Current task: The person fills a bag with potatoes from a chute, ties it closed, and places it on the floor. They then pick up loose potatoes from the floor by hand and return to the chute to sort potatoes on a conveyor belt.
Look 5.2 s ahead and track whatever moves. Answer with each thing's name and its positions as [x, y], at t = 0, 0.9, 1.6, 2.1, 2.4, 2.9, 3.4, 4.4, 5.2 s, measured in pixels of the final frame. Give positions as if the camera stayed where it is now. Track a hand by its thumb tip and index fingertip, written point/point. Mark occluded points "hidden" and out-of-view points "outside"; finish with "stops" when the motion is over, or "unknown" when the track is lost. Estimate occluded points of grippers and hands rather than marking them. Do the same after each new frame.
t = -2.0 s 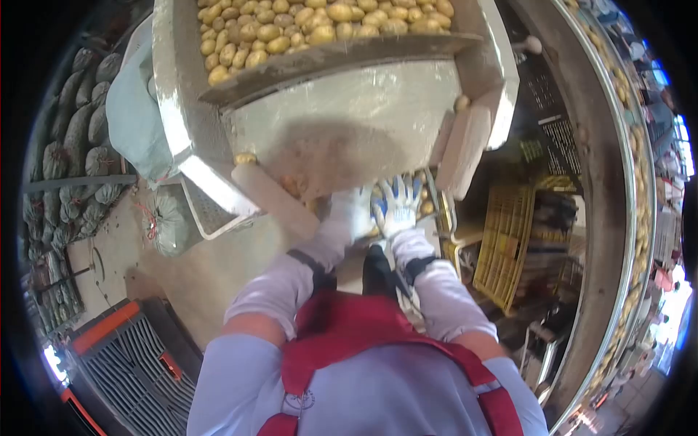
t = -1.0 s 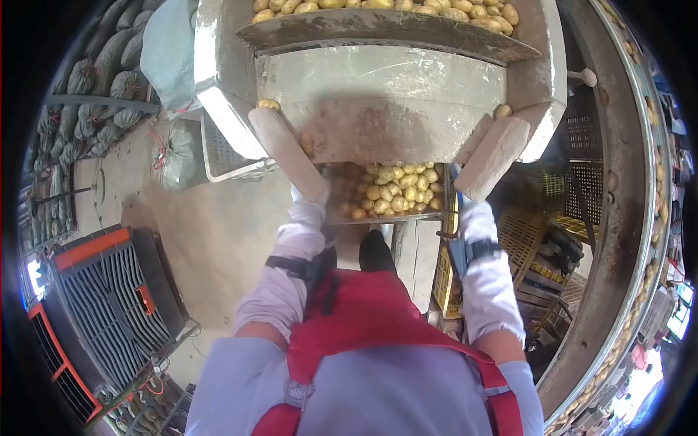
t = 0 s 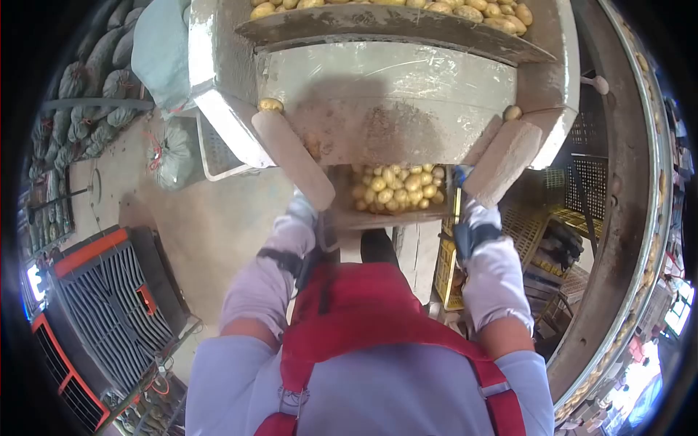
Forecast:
open woven sack full of potatoes: [393, 191] [367, 220] [312, 277] [302, 262] [302, 268] [297, 278] [285, 264] [298, 247] [264, 237]
metal sack-holder frame: [390, 220] [368, 249] [320, 284] [306, 268] [310, 270] [304, 281] [294, 268] [345, 247] [258, 229]
left hand: [321, 174]/[320, 168] [311, 213]/[311, 204] [265, 257]/[266, 259] [253, 236]/[255, 241] [250, 238]/[253, 243] [252, 250]/[256, 249] [236, 234]/[235, 224] [282, 270]/[289, 274] [269, 275]/[272, 270]
right hand: [460, 211]/[456, 212] [428, 217]/[430, 216] [367, 301]/[367, 296] [366, 265]/[363, 268] [368, 274]/[364, 273] [354, 289]/[354, 291] [357, 272]/[352, 269] [356, 340]/[373, 330] [214, 286]/[224, 273]

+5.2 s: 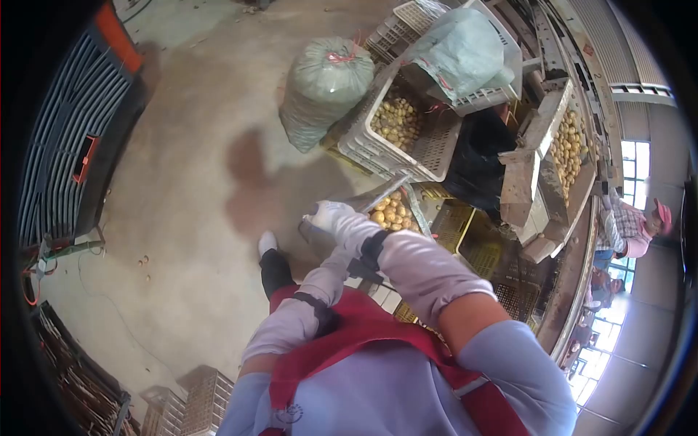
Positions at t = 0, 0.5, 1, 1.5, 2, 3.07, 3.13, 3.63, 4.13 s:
open woven sack full of potatoes: [393, 213] [395, 238] [383, 235] [359, 269] [315, 302] [259, 263] [253, 249] [256, 150] [287, 105]
metal sack-holder frame: [365, 202] [390, 246] stops
left hand: [363, 246]/[355, 244] [361, 273]/[354, 269] [340, 277]/[333, 274] [306, 305]/[304, 303] [271, 280]/[275, 276] [205, 248]/[209, 250] [198, 236]/[202, 238] [209, 127]/[210, 132] [247, 88]/[243, 91]
right hand: [305, 216]/[317, 212] [349, 245]/[348, 222] [417, 204]/[412, 200] [410, 254]/[403, 247] [357, 317]/[355, 308] [311, 313]/[310, 304] [305, 304]/[304, 293] [306, 185]/[310, 176] [341, 131]/[338, 126]

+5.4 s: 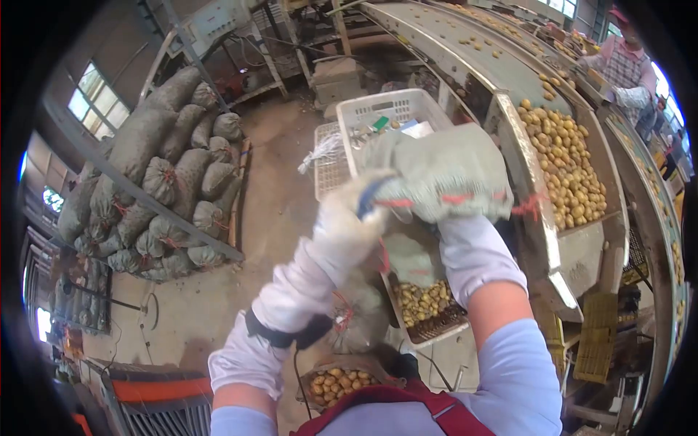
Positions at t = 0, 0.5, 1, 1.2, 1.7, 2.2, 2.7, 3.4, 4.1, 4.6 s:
empty grey-green sack with red string: hidden hidden [473, 365] [481, 420] [496, 420] [512, 431] [487, 427] outside [525, 389] [522, 388]
pale green flat woven sacks: [442, 174] [421, 203] [425, 223] [418, 218] stops
left hand: [370, 205]/[389, 173] [365, 256]/[384, 220] [378, 312]/[367, 267] [445, 424]/[461, 396] [487, 384]/[492, 382] outside/[513, 434] [494, 433]/[495, 433] [498, 435]/[504, 432] [554, 376]/[553, 372] [547, 373]/[542, 369]
right hand: [410, 154]/[418, 141] [419, 153]/[426, 145] [477, 405]/[473, 397] outside outside outside outside outside/[508, 429] [543, 406]/[547, 400] [532, 403]/[531, 401]

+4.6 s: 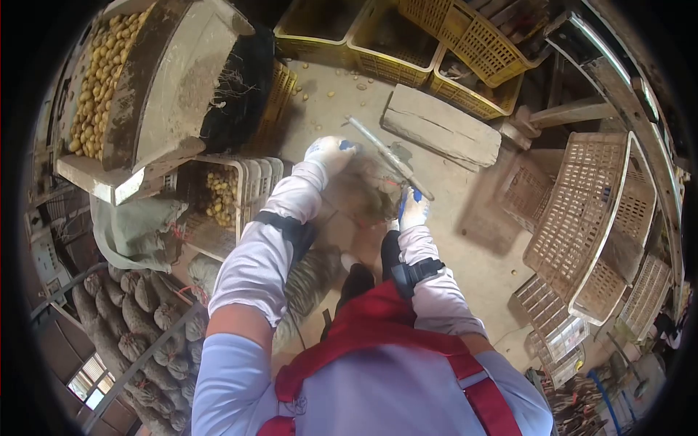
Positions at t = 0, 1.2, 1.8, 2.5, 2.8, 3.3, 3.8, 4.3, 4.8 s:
metal sack-holder frame: [376, 174] [376, 174] [376, 174] [376, 174] [376, 174] [376, 174] [339, 205] [335, 219] [326, 241]
empty grey-green sack with red string: [365, 187] [376, 178] [339, 184] [319, 216] [326, 219] [317, 225] [323, 233] stops
left hand: [356, 152]/[346, 153] [329, 182]/[322, 169] [283, 231]/[273, 203] [258, 265]/[269, 259] [266, 288]/[282, 277] [246, 306]/[267, 280] [261, 295]/[264, 274] [268, 286]/[264, 262] [249, 352]/[231, 344]
right hand: [407, 188]/[408, 184] [418, 198]/[422, 182] [321, 270]/[317, 239] [306, 321]/[295, 299] [325, 310]/[327, 287] [310, 333]/[313, 304] [318, 324]/[314, 294] [317, 317]/[326, 280] [290, 363]/[273, 349]

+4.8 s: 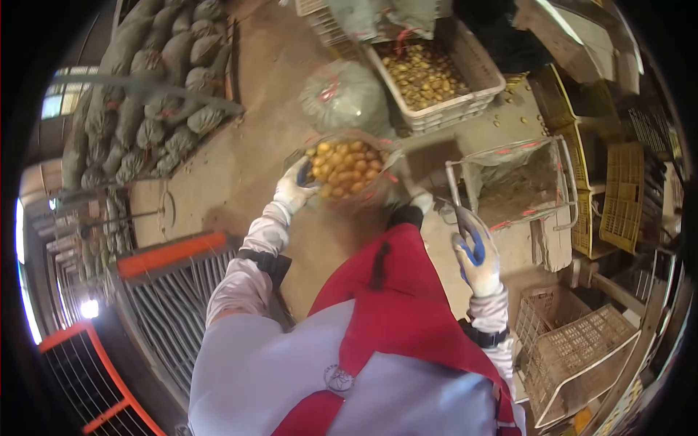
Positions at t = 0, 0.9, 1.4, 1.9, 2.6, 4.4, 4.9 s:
handful of potatoes: hidden [339, 162] [347, 168] [453, 171] hidden hidden hidden
handful of potatoes: hidden hidden hidden hidden [335, 174] [509, 180] hidden
left hand: [317, 184]/[306, 155] [333, 188]/[330, 153] [352, 185]/[343, 152] [450, 144]/[467, 158] [328, 197]/[317, 159] [504, 166]/[516, 155] [311, 164]/[304, 143]
right hand: [455, 242]/[462, 213] [341, 158]/[357, 147] [344, 158]/[350, 147] [458, 157]/[470, 140] [341, 156]/[364, 140] [519, 175]/[525, 165] [387, 177]/[404, 167]

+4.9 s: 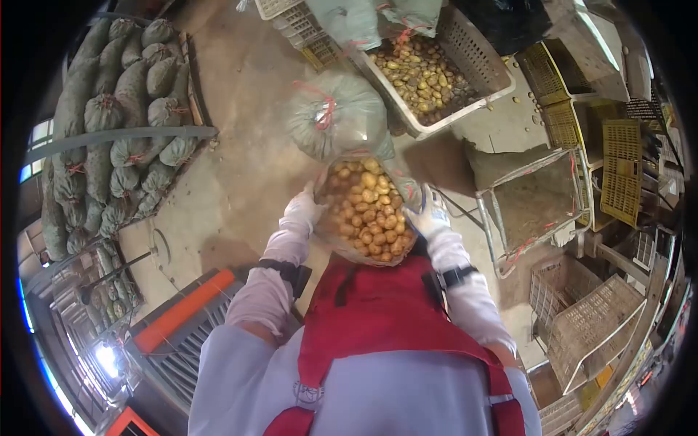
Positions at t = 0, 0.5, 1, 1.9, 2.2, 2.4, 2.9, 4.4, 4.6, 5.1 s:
open woven sack full of potatoes: [365, 210] [355, 220] [371, 207] stops
white paper sheet: hidden hidden outside outside outside outside [252, 26] [357, 206] [356, 209] [348, 206]
left hand: [323, 205]/[308, 181] [293, 216]/[301, 206] [302, 95]/[304, 79] outside outside outside [187, 34]/[175, 33] [343, 154]/[369, 156] [341, 153]/[369, 156] [384, 168]/[411, 161]
right hand: [410, 208]/[426, 193] [430, 210]/[426, 207] [413, 139]/[427, 128] [327, 118]/[337, 116] [313, 146]/[325, 150] [300, 125]/[311, 129] [224, 93]/[294, 95] [354, 233]/[351, 226] [349, 245]/[360, 248] [353, 190]/[374, 179]

